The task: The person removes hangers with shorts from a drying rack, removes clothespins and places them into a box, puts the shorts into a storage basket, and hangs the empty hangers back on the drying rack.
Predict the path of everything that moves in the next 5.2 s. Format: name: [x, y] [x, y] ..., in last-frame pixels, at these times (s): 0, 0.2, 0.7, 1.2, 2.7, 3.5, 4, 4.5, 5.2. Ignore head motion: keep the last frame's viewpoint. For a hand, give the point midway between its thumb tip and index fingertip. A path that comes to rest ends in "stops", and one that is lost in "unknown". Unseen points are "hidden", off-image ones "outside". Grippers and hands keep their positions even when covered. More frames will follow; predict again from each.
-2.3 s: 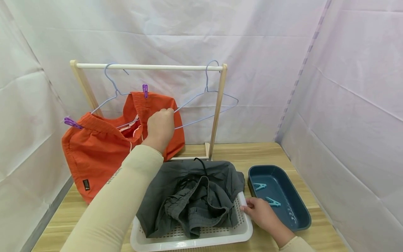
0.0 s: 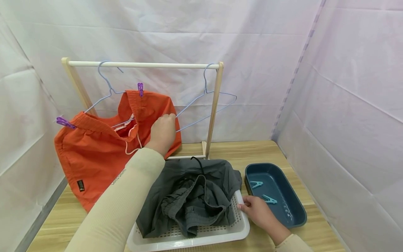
left hand: [173, 123] [173, 123] [171, 126] [163, 136] [135, 172] [145, 172] [145, 174] [145, 172] [146, 164]
right hand: [239, 206] [239, 206] [239, 206] [239, 205] [238, 169] [229, 163] [226, 164] [226, 163] [225, 157]

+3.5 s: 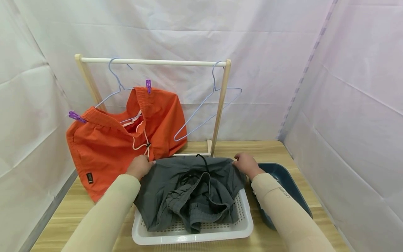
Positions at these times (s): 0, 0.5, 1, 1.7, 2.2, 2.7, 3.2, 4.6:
dark gray shorts: [190, 192] [191, 192] [190, 192] [190, 190] [190, 190] [189, 191] [190, 194] [192, 200]
left hand: [151, 168] [151, 170] [151, 168] [153, 159] [156, 160] [166, 167] [177, 184] [187, 220]
right hand: [235, 161] [231, 162] [231, 161] [230, 156] [225, 154] [219, 162] [216, 176] [210, 215]

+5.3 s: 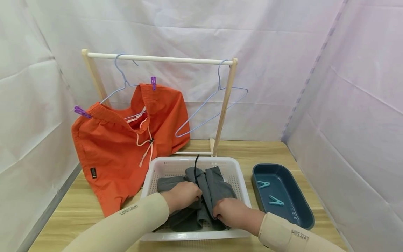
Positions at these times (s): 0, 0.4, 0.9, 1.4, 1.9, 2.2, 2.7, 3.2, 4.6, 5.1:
left hand: [196, 202] [195, 201] [190, 206] [188, 210] [187, 216] [184, 223] [180, 224] [161, 201] [141, 203] [142, 202]
right hand: [217, 220] [215, 220] [217, 225] [221, 231] [221, 232] [221, 234] [223, 232] [236, 212] [247, 205] [246, 201]

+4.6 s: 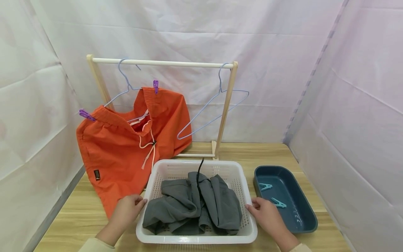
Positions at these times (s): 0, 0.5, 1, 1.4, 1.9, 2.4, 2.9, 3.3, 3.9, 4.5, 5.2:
left hand: [143, 205] [144, 203] [144, 202] [144, 200] [133, 191] [105, 168] [88, 152] [76, 143] [71, 131] [78, 123] [85, 125]

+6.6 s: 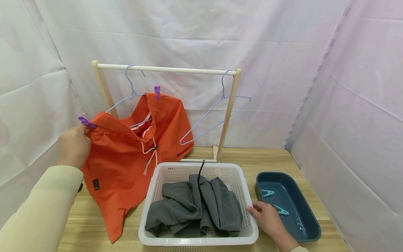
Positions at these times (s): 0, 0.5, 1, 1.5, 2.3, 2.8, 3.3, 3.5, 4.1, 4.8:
orange shorts clipped to a blue hanger: [133, 147] [130, 145] [125, 145] [121, 147] [117, 158] [113, 165] [106, 172] [101, 172] [92, 177] [83, 180]
left hand: [82, 133] [74, 129] [65, 129] [57, 127] [48, 142] [43, 146] [29, 150] [22, 150] [9, 149] outside

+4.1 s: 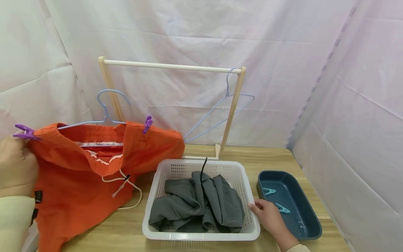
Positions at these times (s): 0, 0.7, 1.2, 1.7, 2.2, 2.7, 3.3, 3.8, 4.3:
orange shorts clipped to a blue hanger: [98, 172] [90, 174] [88, 174] [97, 166] [108, 163] [115, 161] [125, 159] [139, 154] [139, 155]
left hand: [18, 143] [5, 135] [3, 127] [3, 123] [11, 118] unknown
right hand: [250, 205] [250, 205] [251, 205] [251, 205] [251, 205] [251, 205] [240, 202] stops

